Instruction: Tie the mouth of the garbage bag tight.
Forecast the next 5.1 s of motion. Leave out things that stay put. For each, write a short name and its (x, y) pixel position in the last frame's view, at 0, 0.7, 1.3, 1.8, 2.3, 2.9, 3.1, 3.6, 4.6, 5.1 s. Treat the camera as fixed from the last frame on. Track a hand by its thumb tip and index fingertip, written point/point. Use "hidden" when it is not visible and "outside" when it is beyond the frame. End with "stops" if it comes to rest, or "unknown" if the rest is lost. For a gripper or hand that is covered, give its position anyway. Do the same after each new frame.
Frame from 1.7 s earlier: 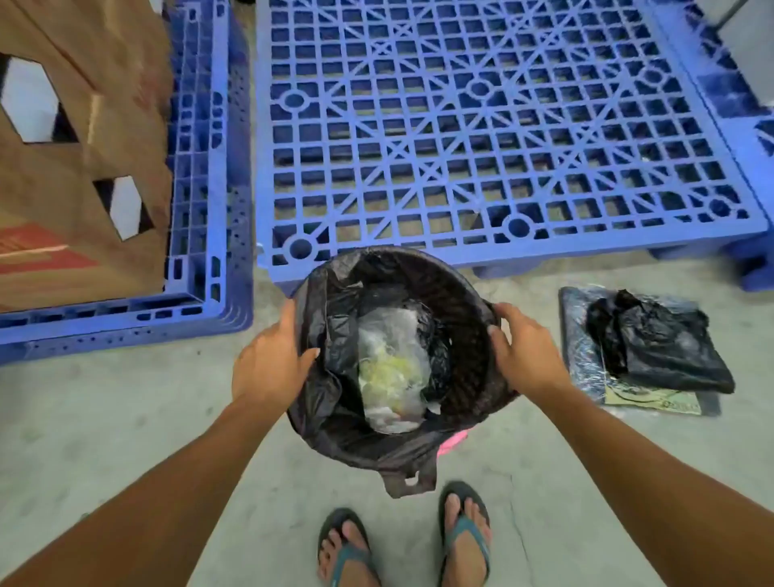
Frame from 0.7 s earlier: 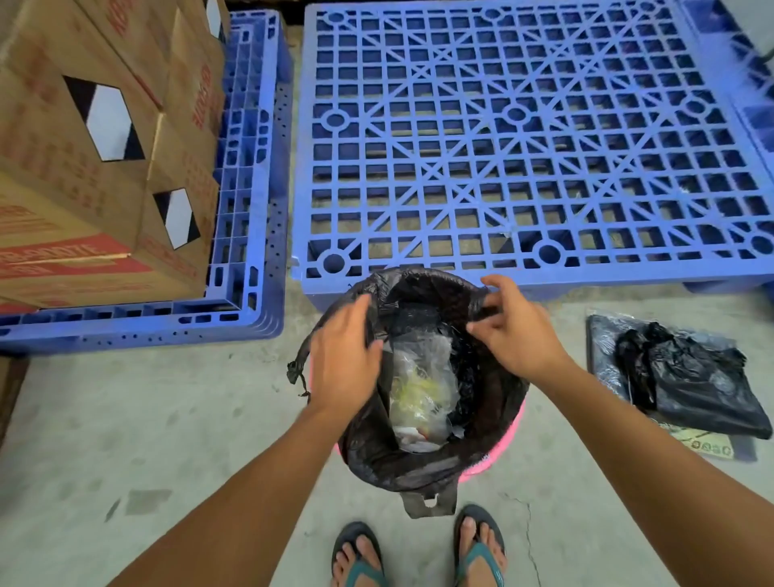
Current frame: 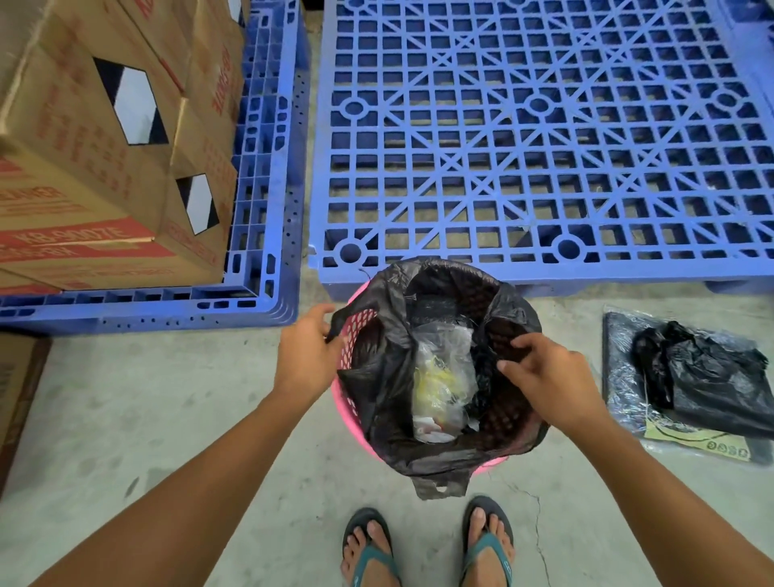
filled black garbage bag: (438, 373) (471, 362) (470, 386) (463, 389) (454, 381) (429, 383) (434, 378) (435, 382) (441, 372) (446, 373)
left hand: (344, 334)/(333, 305) (435, 333)/(426, 290) (514, 349)/(505, 346) (479, 336)/(480, 340) (425, 381)/(430, 353) (409, 329)/(423, 333) (419, 328)/(434, 338) (432, 361)/(456, 322) (435, 387)/(449, 367) (432, 376)/(457, 366)
right hand: (500, 359)/(511, 341) (535, 356)/(531, 356) (506, 380)/(503, 372) (482, 380)/(507, 381) (502, 368)/(497, 361) (438, 346)/(430, 341) (449, 300)/(445, 296) (454, 320)/(451, 333) (466, 388)/(487, 345) (472, 383)/(490, 357)

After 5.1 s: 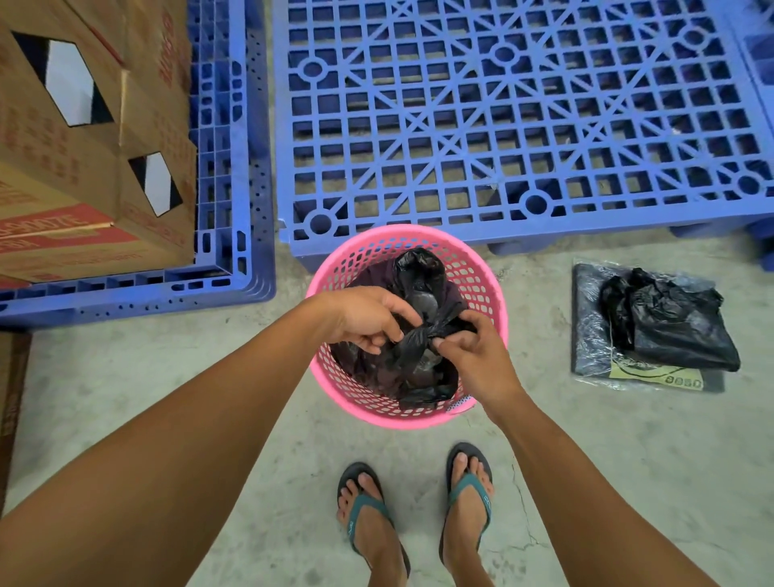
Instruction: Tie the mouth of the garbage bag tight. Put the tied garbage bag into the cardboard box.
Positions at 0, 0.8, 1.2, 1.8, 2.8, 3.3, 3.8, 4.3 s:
filled black garbage bag: (409, 333) (414, 330) (391, 322) (392, 322) hidden hidden hidden hidden
left hand: (395, 336)/(419, 326) (388, 321)/(386, 285) (411, 348)/(405, 307) (398, 342)/(396, 296) unknown
right hand: (433, 339)/(452, 315) (459, 313)/(476, 294) (414, 329)/(408, 308) (399, 356)/(388, 318) unknown

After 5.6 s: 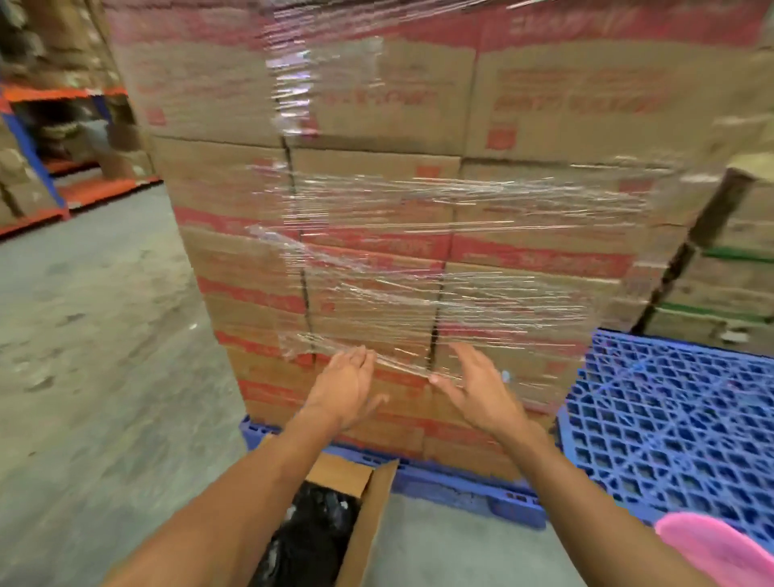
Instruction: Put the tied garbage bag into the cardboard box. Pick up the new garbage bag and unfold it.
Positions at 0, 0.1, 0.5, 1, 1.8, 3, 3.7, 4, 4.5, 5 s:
left hand: (391, 387)/(373, 341) (473, 388)/(453, 336) outside outside outside outside outside outside outside outside
right hand: (431, 374)/(451, 340) (525, 384)/(546, 350) outside outside outside outside outside outside outside outside

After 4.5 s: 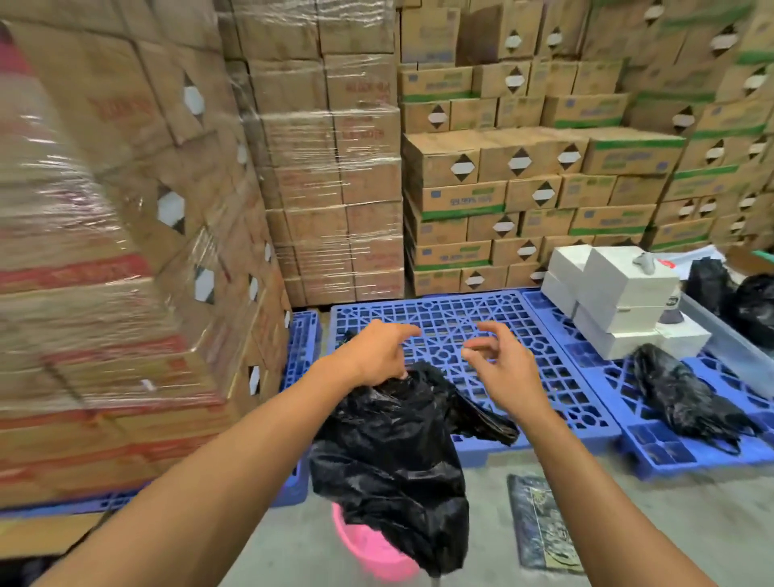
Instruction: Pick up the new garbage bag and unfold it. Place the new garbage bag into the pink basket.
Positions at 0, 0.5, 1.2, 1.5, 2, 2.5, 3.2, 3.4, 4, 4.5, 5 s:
new empty black garbage bag: (399, 460) (315, 439) (359, 471) (390, 467) (378, 457) (387, 497) (376, 510) (376, 503) (381, 490) (388, 491) (381, 493)
left hand: (399, 366)/(420, 328) (276, 373)/(299, 333) (320, 424)/(319, 404) (340, 407)/(336, 392) (332, 427)/(328, 414) (367, 478)/(365, 455) (356, 472)/(356, 456) (358, 463)/(359, 449) (361, 439)/(358, 427) (371, 450)/(369, 435) (366, 457)/(360, 431)
right hand: (462, 348)/(472, 324) (351, 376)/(351, 355) (415, 464)/(421, 448) (427, 424)/(430, 425) (403, 425)/(406, 420) (393, 466)/(395, 458) (401, 495)/(402, 472) (402, 472)/(406, 450) (409, 446)/(417, 441) (423, 449)/(430, 445) (390, 462)/(396, 439)

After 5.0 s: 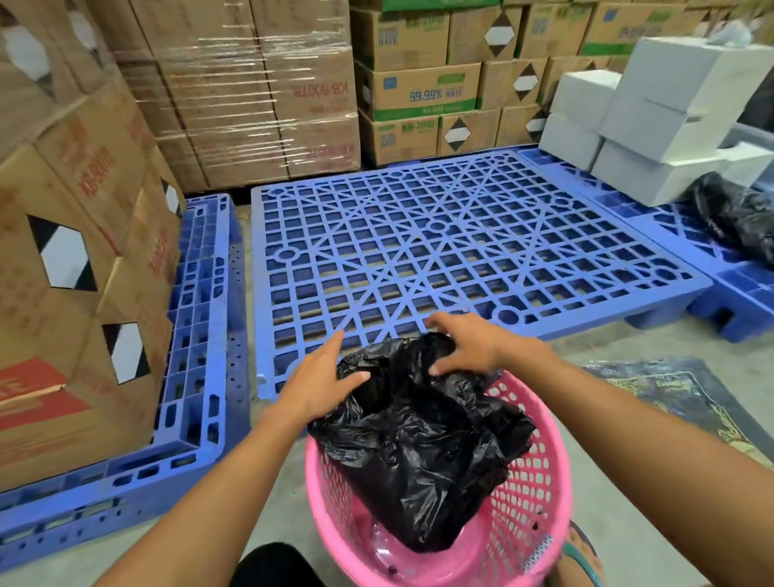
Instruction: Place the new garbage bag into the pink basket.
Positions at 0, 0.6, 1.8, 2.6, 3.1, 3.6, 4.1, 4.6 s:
new empty black garbage bag: (421, 438) (426, 439) (429, 453) (432, 468) (426, 483) (436, 488) (439, 473) (439, 471)
left hand: (369, 373)/(344, 325) (357, 420)/(344, 357) (399, 472)/(412, 413) outside/(430, 499) outside/(394, 541) (337, 519)/(323, 437) (373, 390)/(335, 357) (375, 399)/(339, 358)
right hand: (428, 371)/(425, 327) (585, 427)/(574, 417) (532, 452)/(515, 422) (557, 582)/(572, 581) outside (566, 553)/(592, 566) (491, 390)/(503, 372) (536, 373)/(538, 373)

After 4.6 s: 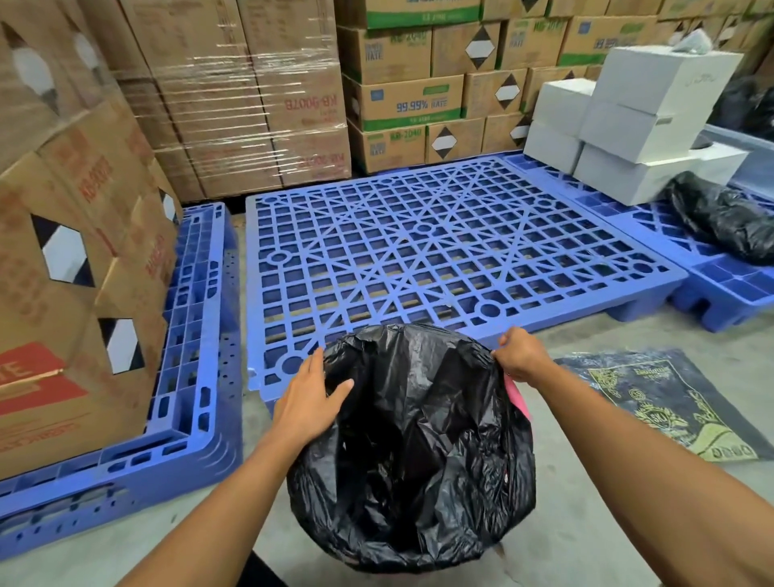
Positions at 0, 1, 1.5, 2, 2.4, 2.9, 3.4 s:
left hand: (353, 378)/(319, 344) (367, 366)/(339, 329) stops
right hand: (507, 354)/(507, 352) (525, 386)/(524, 372) (532, 386)/(537, 380) (534, 423)/(546, 411) (525, 431)/(550, 422) (540, 461)/(558, 453) (492, 359)/(509, 345)

